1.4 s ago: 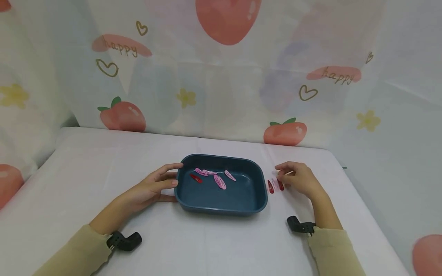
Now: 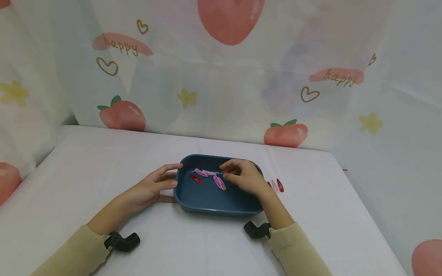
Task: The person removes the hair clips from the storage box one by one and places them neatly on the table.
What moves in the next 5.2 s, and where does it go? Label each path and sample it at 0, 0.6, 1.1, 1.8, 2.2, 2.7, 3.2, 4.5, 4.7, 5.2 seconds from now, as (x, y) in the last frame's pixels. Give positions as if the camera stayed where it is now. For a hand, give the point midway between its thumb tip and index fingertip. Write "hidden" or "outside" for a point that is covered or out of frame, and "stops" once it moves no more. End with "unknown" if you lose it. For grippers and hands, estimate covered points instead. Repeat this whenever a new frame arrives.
light pink hair clip: hidden hidden (227, 180) (227, 179) (227, 180) (226, 182) (228, 177) (277, 160) (279, 161) (282, 164)
right hand: (230, 171) (230, 176) (231, 180) (232, 173) (232, 175) (232, 179) (232, 175) (287, 157) stops

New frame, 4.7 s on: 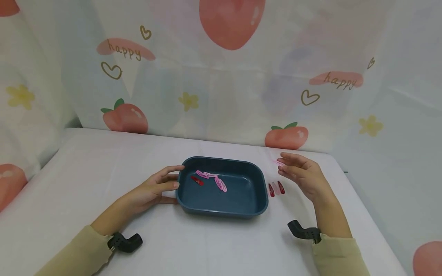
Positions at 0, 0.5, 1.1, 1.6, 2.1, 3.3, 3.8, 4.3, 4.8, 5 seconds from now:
light pink hair clip: (280, 163) (282, 166) (284, 170) (284, 170) (285, 171) (285, 183) stops
right hand: (287, 160) (286, 162) (288, 162) (290, 164) (291, 166) (290, 178) (290, 179) (284, 164) (245, 162) (235, 165)

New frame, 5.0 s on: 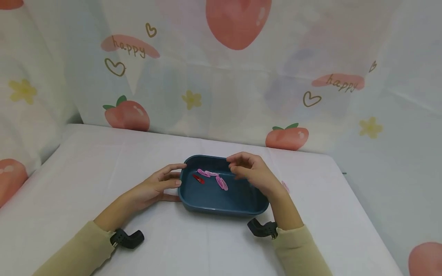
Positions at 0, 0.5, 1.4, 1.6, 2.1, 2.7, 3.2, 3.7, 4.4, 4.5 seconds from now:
light pink hair clip: (224, 183) (224, 183) (223, 183) (223, 184) (222, 178) (243, 165) (266, 167) (281, 165) (289, 171) (290, 172)
right hand: (237, 165) (232, 175) (230, 185) (230, 185) (230, 177) (248, 162) (271, 163) (285, 161) (295, 165) (296, 167)

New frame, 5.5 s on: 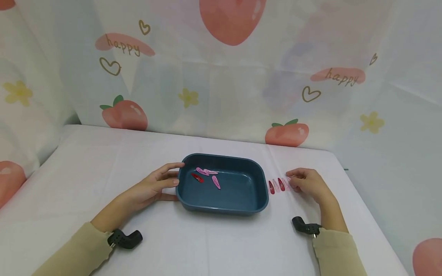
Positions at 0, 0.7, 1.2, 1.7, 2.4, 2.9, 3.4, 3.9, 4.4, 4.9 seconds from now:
bright pink hair clip: (216, 182) (216, 182) (216, 182) (216, 182) (216, 182) (218, 185) (221, 184) (222, 178) (220, 173) (223, 172)
right hand: (295, 177) (293, 169) (271, 158) (239, 159) (224, 176) (222, 184) (226, 181) (227, 178) (227, 168) (229, 168)

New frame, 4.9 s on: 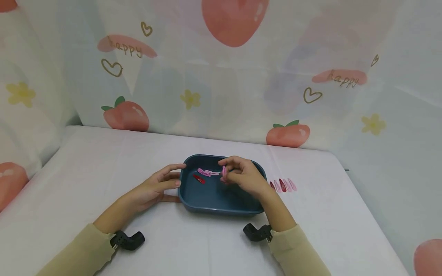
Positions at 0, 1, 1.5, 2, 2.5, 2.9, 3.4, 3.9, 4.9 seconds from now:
bright pink hair clip: (224, 173) (287, 161) (292, 167) (297, 173) (297, 179) stops
light pink hair clip: (212, 172) (212, 172) (212, 172) (212, 172) (212, 172) (212, 172) (212, 172) (209, 175) (223, 186)
right hand: (230, 169) (293, 157) (299, 161) (303, 165) (302, 173) (301, 168) (231, 169) (220, 182) (230, 183)

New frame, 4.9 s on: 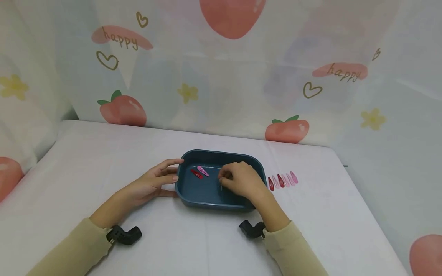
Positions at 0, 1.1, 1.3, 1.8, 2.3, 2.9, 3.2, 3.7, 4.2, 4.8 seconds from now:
light pink hair clip: (221, 182) (223, 174) (227, 172) (236, 165) (257, 161) (279, 156) (286, 157) (295, 160) (298, 167) (298, 173)
right hand: (228, 179) (230, 173) (232, 170) (241, 165) (262, 160) (283, 154) (291, 153) (300, 156) (304, 163) (304, 169)

